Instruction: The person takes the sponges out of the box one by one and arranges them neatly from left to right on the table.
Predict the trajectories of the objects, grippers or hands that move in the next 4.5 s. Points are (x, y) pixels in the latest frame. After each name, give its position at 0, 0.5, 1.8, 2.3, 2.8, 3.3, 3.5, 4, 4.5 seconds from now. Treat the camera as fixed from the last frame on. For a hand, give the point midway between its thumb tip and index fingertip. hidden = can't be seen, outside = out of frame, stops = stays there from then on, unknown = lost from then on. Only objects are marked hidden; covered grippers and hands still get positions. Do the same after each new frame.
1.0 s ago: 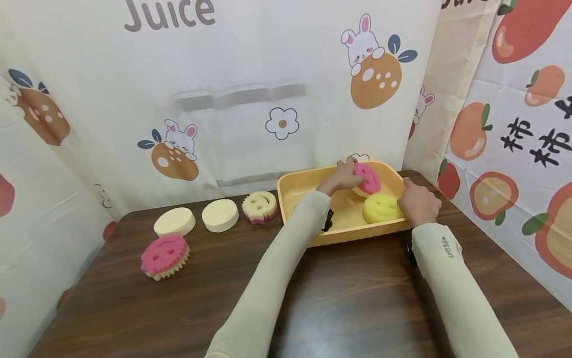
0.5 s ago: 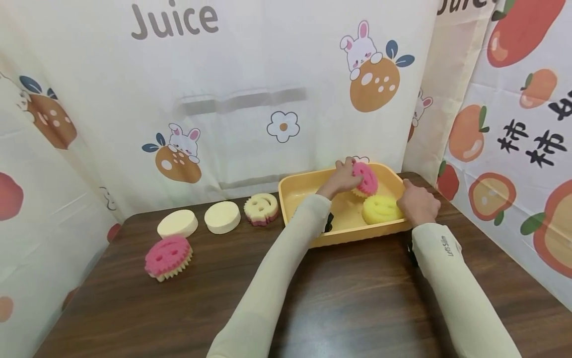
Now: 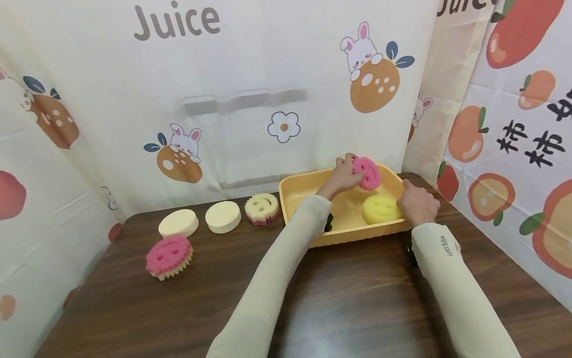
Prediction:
pink smiley sponge: (366, 174) (359, 172) (342, 175) (343, 171) (339, 172) (330, 171) (327, 173) (321, 178) (317, 180)
left hand: (361, 165) (353, 163) (338, 166) (338, 160) (334, 161) (325, 159) (321, 160) (316, 164) (310, 168)

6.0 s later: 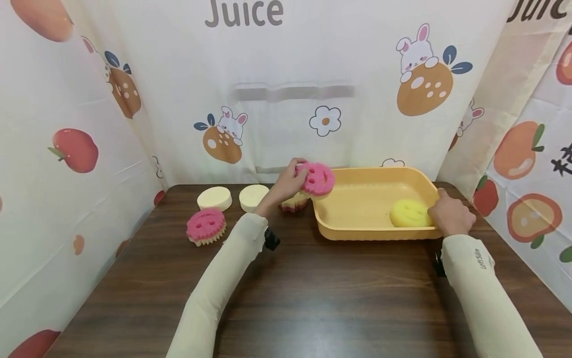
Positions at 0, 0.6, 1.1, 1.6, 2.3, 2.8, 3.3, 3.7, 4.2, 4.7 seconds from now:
pink smiley sponge: (316, 180) (305, 190) (293, 199) (276, 209) (262, 221) (258, 224) (255, 225) (252, 226) stops
left hand: (309, 166) (297, 175) (286, 184) (276, 194) (262, 206) (257, 210) (254, 211) stops

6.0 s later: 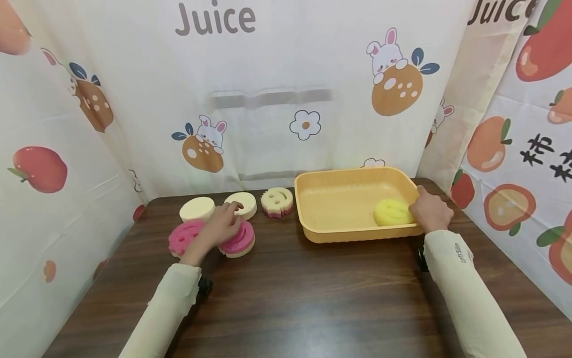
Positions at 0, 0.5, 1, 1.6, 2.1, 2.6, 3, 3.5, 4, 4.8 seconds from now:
left hand: (241, 214) (249, 212) (263, 209) (277, 208) (295, 202) (311, 202) (315, 203) (330, 201) (337, 200) (353, 197)

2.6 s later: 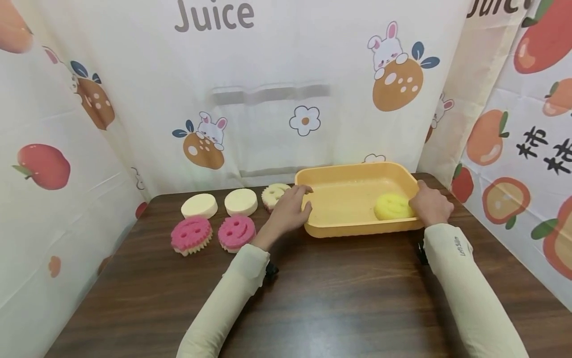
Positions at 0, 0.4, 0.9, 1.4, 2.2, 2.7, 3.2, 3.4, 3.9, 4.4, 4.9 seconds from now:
left hand: (311, 198) (316, 199) (330, 196) (337, 196) (353, 192) (362, 194) (368, 195) (373, 195) (382, 196) (387, 196) (387, 196)

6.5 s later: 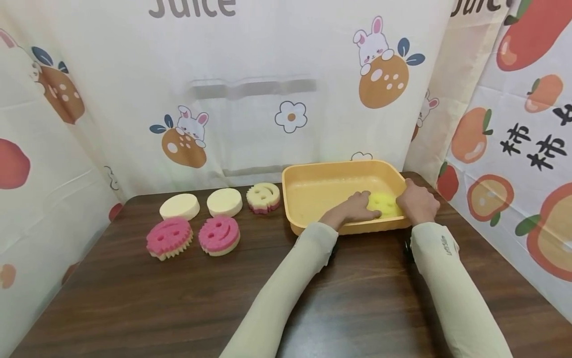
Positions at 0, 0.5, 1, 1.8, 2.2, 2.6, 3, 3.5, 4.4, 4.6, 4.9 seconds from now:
yellow smiley sponge: (383, 206) (384, 206) (381, 206) (376, 207) (374, 202) (373, 199) (374, 200) (375, 199) (358, 198) (356, 196) (350, 195)
left hand: (379, 203) (378, 202) (374, 198) (368, 196) (367, 191) (366, 189) (368, 189) (369, 188) (353, 186) (349, 184) (344, 183)

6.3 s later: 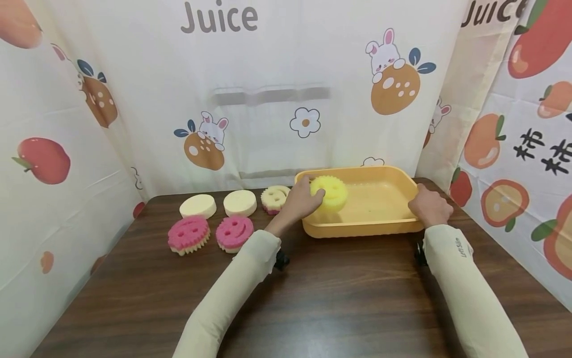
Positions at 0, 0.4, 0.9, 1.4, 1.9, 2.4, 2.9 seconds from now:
yellow smiley sponge: (328, 193) (318, 193) (302, 191) (289, 197) (279, 201) (275, 212) (277, 219)
left hand: (319, 184) (308, 184) (292, 184) (280, 189) (268, 192) (266, 200) (271, 208)

